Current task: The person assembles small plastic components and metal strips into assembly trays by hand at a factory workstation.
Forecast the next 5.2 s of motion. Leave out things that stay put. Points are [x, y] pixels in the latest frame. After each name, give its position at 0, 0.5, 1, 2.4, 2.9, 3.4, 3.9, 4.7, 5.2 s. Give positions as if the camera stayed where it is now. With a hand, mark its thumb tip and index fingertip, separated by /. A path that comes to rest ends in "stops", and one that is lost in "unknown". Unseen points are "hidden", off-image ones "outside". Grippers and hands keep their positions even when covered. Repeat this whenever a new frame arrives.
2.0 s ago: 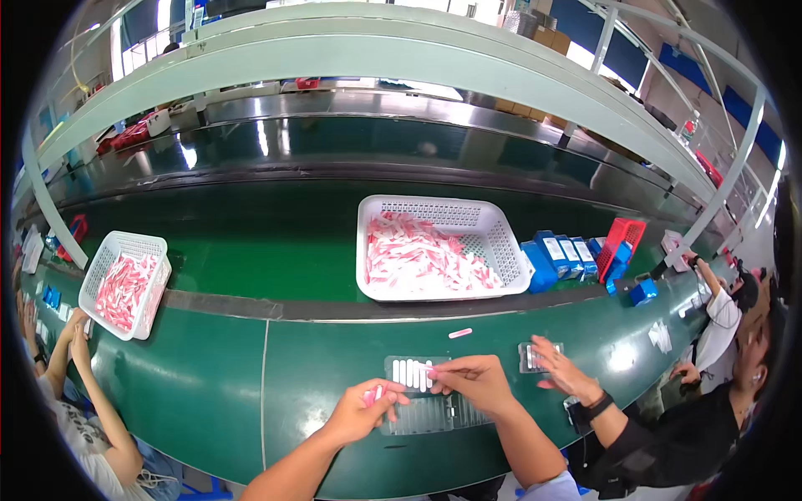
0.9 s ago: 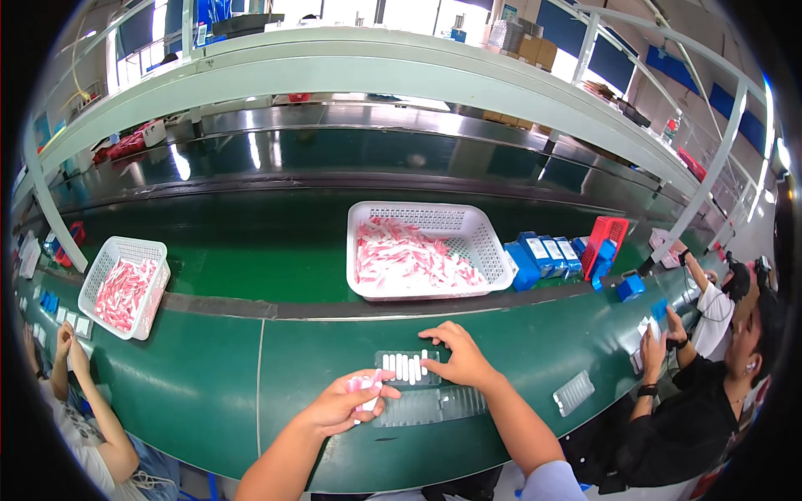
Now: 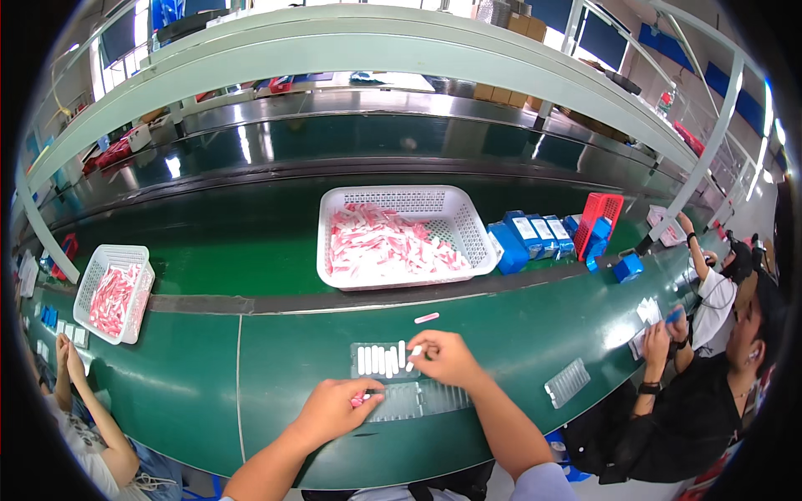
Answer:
clear plastic slotted tray: [385, 359] [385, 359] [385, 359] [385, 359] [384, 360] [388, 398] [397, 422] [447, 342] [469, 339]
bunch of pink and white pieces: [360, 398] hidden hidden [354, 391] [343, 366] [335, 382] [320, 375] [310, 391] [289, 392]
left hand: [383, 400]/[382, 392] [386, 387]/[384, 370] [387, 387]/[388, 372] [360, 390]/[372, 377] [360, 384]/[353, 342] [360, 419]/[371, 367] [371, 401]/[367, 364] [338, 395]/[330, 378] [316, 390]/[312, 380]
right hand: [414, 361]/[413, 351] [406, 372]/[407, 349] [410, 388]/[407, 373] [410, 390]/[403, 372] [409, 377]/[407, 338] [407, 389]/[384, 353] [417, 436]/[367, 414] [474, 326]/[446, 308] [469, 352]/[460, 316]

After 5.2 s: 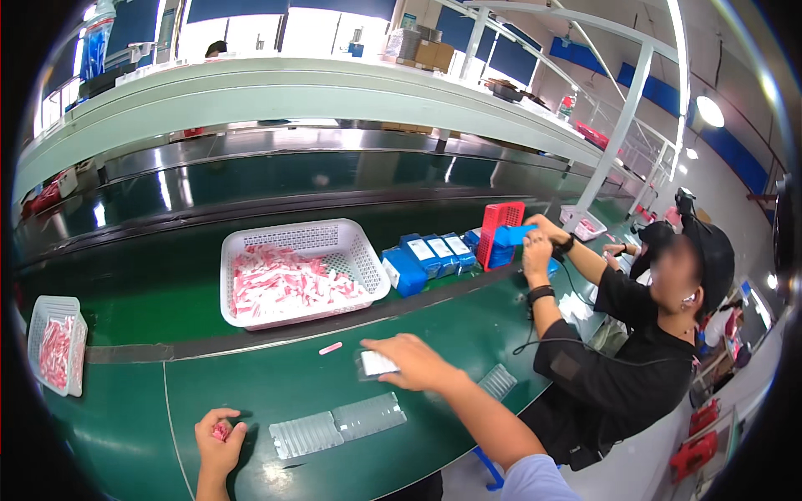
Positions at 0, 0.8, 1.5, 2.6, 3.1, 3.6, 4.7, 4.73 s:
clear plastic slotted tray: [378, 363] [479, 328] hidden hidden hidden hidden hidden hidden
clear plastic slotted tray: [306, 435] [306, 435] [299, 404] [291, 395] stops
clear plastic slotted tray: [370, 416] [362, 416] [343, 384] [352, 386] stops
clear plastic slotted tray: [496, 382] [496, 382] [496, 382] [413, 426] [379, 422] stops
bunch of pink and white pieces: [222, 430] [251, 420] [267, 415] [245, 388] [279, 433] [276, 436] [266, 428] [264, 427]
left hand: [246, 426]/[240, 417] [280, 420]/[279, 417] [300, 425]/[276, 392] [272, 386]/[269, 377] [291, 436]/[308, 421] [294, 445]/[307, 426] [279, 422]/[296, 429] [277, 421]/[294, 428]
right hand: [385, 376]/[369, 342] [368, 436]/[354, 402] [347, 412]/[334, 384] [405, 441]/[391, 409] [341, 441]/[336, 428] [301, 437]/[296, 424] [306, 424]/[296, 416] [308, 421]/[297, 414]

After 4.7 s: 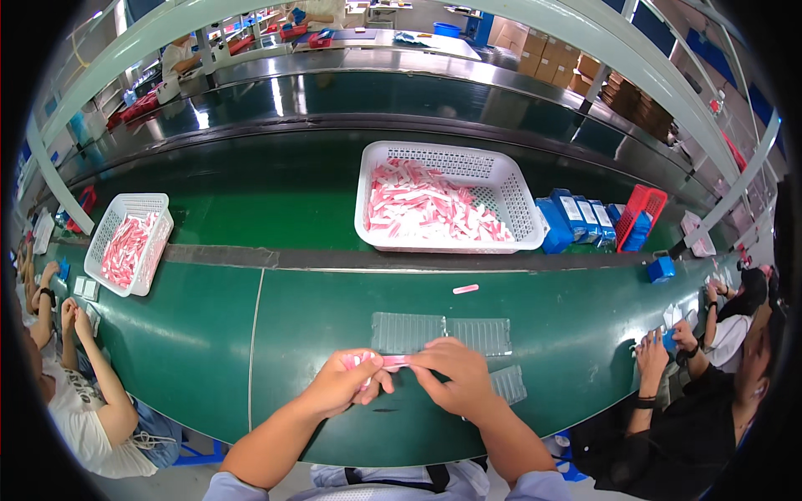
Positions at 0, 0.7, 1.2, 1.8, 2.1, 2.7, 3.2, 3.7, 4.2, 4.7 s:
bunch of pink and white pieces: [362, 362] [362, 363] [366, 373] [370, 373] [368, 357] [358, 351] [354, 340] [360, 343] [348, 337] [350, 341]
left hand: [380, 358]/[395, 369] [387, 365]/[399, 369] [392, 372]/[404, 377] [397, 369]/[407, 373] [387, 356]/[397, 365] [376, 343]/[384, 343] [373, 336]/[382, 341] [374, 338]/[374, 342] [363, 329]/[362, 333] [370, 332]/[375, 335]
right hand: [418, 366]/[411, 358] [419, 369]/[408, 359] [414, 369]/[406, 359] [409, 362]/[409, 349] [426, 337]/[421, 333] [391, 333]/[388, 335] [400, 333]/[389, 329] [383, 333]/[381, 320] [390, 326]/[388, 306] [373, 324]/[373, 317]

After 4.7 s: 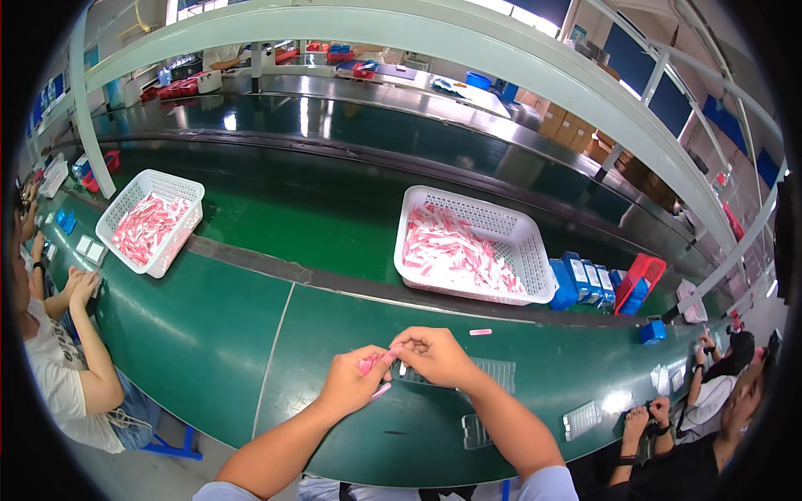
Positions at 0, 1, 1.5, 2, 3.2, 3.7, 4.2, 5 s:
bunch of pink and white pieces: [370, 364] [347, 352] [348, 351] [345, 350] [372, 367] [379, 374] [376, 369] [382, 376]
pink and white plastic piece: [395, 351] [412, 360] stops
pink and white plastic piece: [382, 390] [382, 390] [382, 390] [382, 390] [421, 360] stops
left hand: [391, 359]/[394, 362] [372, 342]/[379, 347] [373, 340]/[380, 345] [371, 340]/[378, 345] [386, 366]/[399, 354] [395, 381]/[406, 369] [392, 381]/[401, 364] [395, 390]/[410, 374]
right hand: [396, 351]/[396, 345] [372, 404]/[400, 399] [372, 406]/[390, 393] [384, 415]/[387, 410] [424, 363]/[424, 329] [411, 363]/[413, 348] [433, 366]/[431, 353] [454, 340]/[455, 339]

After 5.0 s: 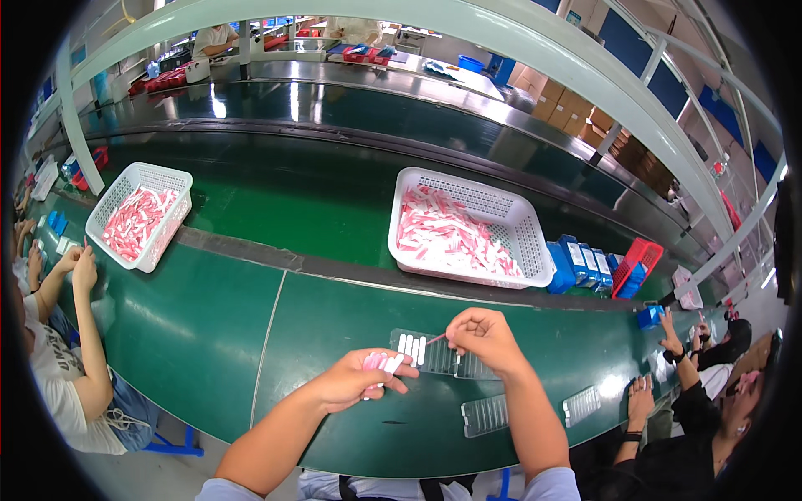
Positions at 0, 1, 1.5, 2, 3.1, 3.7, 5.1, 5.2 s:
pink and white plastic piece: hidden hidden [420, 369] [446, 347] [440, 345] [442, 337] [435, 353] [435, 353]
left hand: [393, 379]/[408, 362] [397, 373]/[413, 363] [405, 377]/[417, 373] [398, 362]/[408, 360] [396, 362]/[406, 361] [392, 357]/[402, 354] [405, 370]/[414, 369] [400, 368]/[408, 367]
right hand: [452, 326]/[453, 325] [431, 367]/[428, 362] [437, 363]/[432, 358] [439, 372]/[440, 364] [441, 361]/[437, 346] [457, 327]/[454, 331] [448, 345]/[441, 343] [463, 338]/[456, 333]

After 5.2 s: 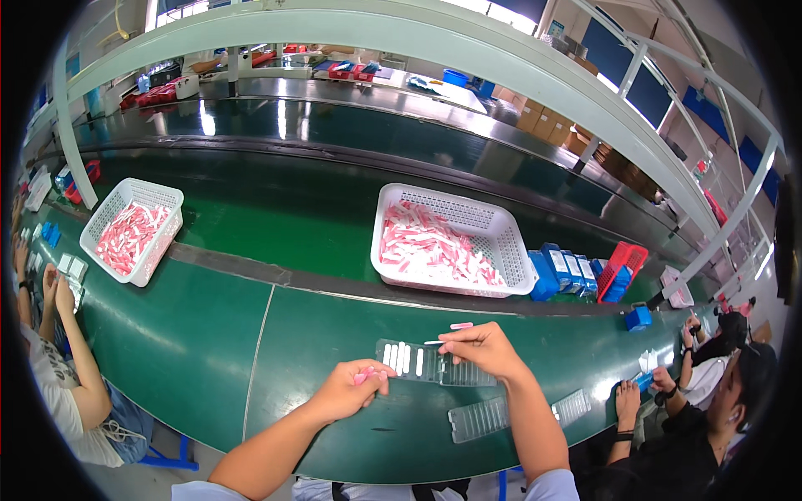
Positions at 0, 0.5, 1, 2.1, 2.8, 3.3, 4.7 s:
clear plastic slotted tray: [409, 361] [409, 361] [409, 361] [409, 361] [409, 361] [409, 361] [509, 338]
bunch of pink and white pieces: [366, 376] [377, 392] [387, 391] [388, 394] [374, 384] [392, 403] [380, 394]
left hand: [387, 377]/[395, 376] [394, 390]/[396, 379] [394, 390]/[400, 377] [394, 390]/[403, 374] [388, 380]/[400, 372] [413, 410]/[423, 405] [401, 400]/[409, 393]
right hand: [448, 347]/[441, 342] [428, 363]/[433, 332] [418, 356]/[411, 339] [433, 376]/[412, 354] [459, 385]/[464, 344] [429, 397]/[427, 389] [518, 360]/[523, 318]

